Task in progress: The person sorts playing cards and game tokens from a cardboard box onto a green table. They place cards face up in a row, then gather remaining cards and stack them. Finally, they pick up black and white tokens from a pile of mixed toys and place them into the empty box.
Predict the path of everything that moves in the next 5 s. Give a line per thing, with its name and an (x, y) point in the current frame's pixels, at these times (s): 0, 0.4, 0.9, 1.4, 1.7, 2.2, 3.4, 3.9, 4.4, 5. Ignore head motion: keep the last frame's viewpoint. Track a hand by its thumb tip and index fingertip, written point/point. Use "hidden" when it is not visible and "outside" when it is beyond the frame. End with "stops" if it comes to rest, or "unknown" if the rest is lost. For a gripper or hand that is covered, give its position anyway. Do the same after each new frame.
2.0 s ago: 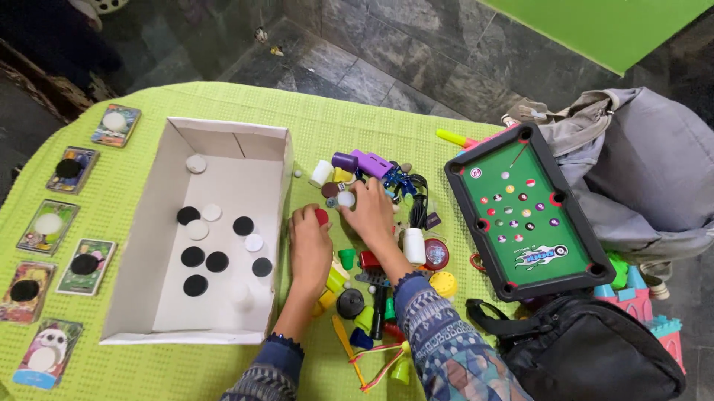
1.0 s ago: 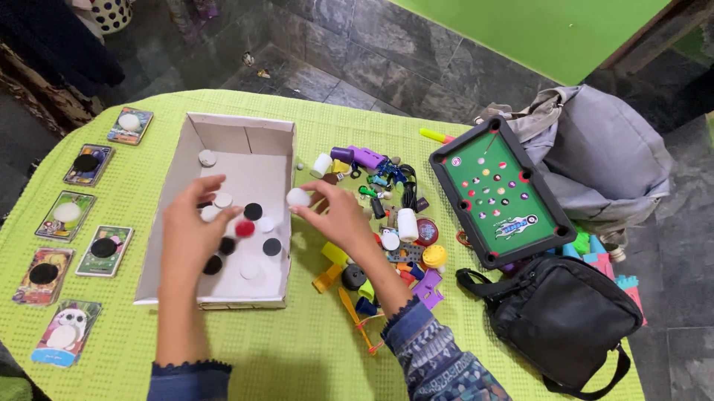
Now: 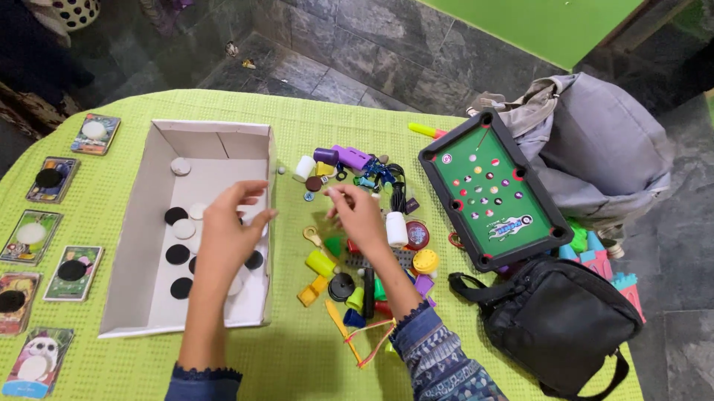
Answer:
dark brown round token: (314, 184) (314, 184) (313, 187) (314, 189) (315, 193) (319, 201) (318, 197) (239, 205) (230, 236) (230, 236)
white round token: hidden hidden hidden (335, 173) (333, 180) (337, 192) (342, 209) (295, 196) (258, 218) (253, 212)
left hand: (274, 212)/(262, 183) (317, 204)/(312, 181) (331, 209)/(314, 183) (329, 211)/(312, 186) (328, 212)/(312, 186) (326, 214)/(317, 195) (321, 206)/(313, 184) (244, 227)/(229, 197) (214, 231)/(203, 206) (289, 205)/(286, 189)
right hand: (332, 191)/(326, 194) (349, 186)/(347, 177) (347, 192)/(337, 172) (345, 195)/(341, 182) (336, 186)/(331, 172) (337, 194)/(340, 179) (340, 214)/(351, 203) (291, 211)/(303, 193) (246, 237)/(259, 217) (340, 211)/(337, 203)

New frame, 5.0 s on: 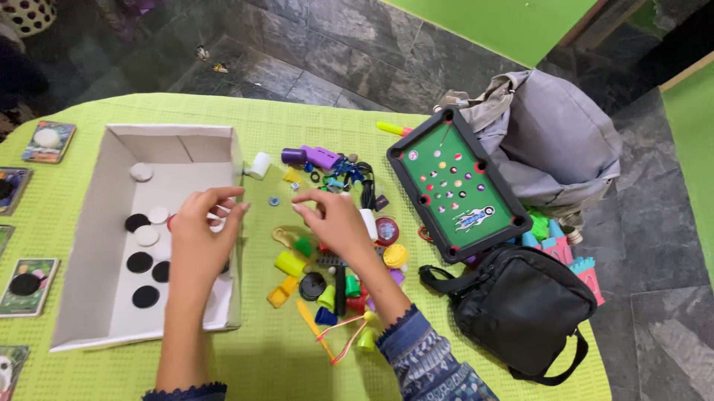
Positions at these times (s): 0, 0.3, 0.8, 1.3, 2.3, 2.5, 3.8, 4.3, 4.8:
white round token: hidden hidden hidden hidden (326, 173) (330, 173) (327, 162) (370, 177) (386, 213)
flat purple plastic toy: (320, 157) (320, 157) (320, 157) (324, 170) (328, 201) stops
small white plastic cylinder: (260, 165) (260, 165) (260, 165) (260, 165) (263, 161) (265, 162) (278, 165) stops
left hand: (244, 206)/(240, 190) (288, 203)/(283, 189) (301, 190)/(275, 163) (297, 189)/(270, 164) (299, 194)/(264, 159) (299, 192)/(261, 161) (296, 189)/(268, 167) (270, 186)/(265, 180) (349, 230)/(344, 203)
right hand: (299, 210)/(296, 202) (352, 205)/(350, 198) (335, 175)/(335, 156) (331, 181)/(330, 161) (327, 181)/(325, 158) (329, 180)/(326, 159) (320, 165)/(323, 152) (366, 179)/(368, 171) (383, 217)/(382, 205)

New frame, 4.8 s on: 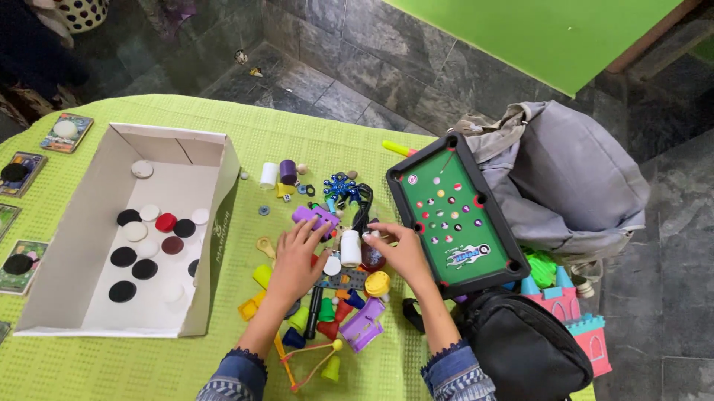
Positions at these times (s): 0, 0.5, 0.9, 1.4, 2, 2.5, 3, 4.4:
white round token: (373, 235) (388, 249) (392, 251) (378, 248) (308, 251) (242, 241) (172, 245) hidden
black round token: hidden hidden hidden (311, 223) (299, 244) (163, 250) (88, 244) hidden
flat purple plastic toy: (316, 218) (311, 211) (298, 209) (313, 193) (301, 198) stops
left hand: (330, 251)/(327, 221) (324, 225)/(321, 207) (294, 222)/(292, 204) (299, 240)/(313, 207) (300, 275)/(300, 238) (169, 266)/(164, 232) (91, 254)/(68, 220) (51, 243)/(81, 230)
right hand: (368, 239)/(370, 227) (382, 254)/(383, 242) (386, 257)/(385, 244) (373, 256)/(372, 242) (310, 252)/(317, 235) (238, 245)/(240, 227) (149, 245)/(171, 219) (158, 244)/(159, 221)

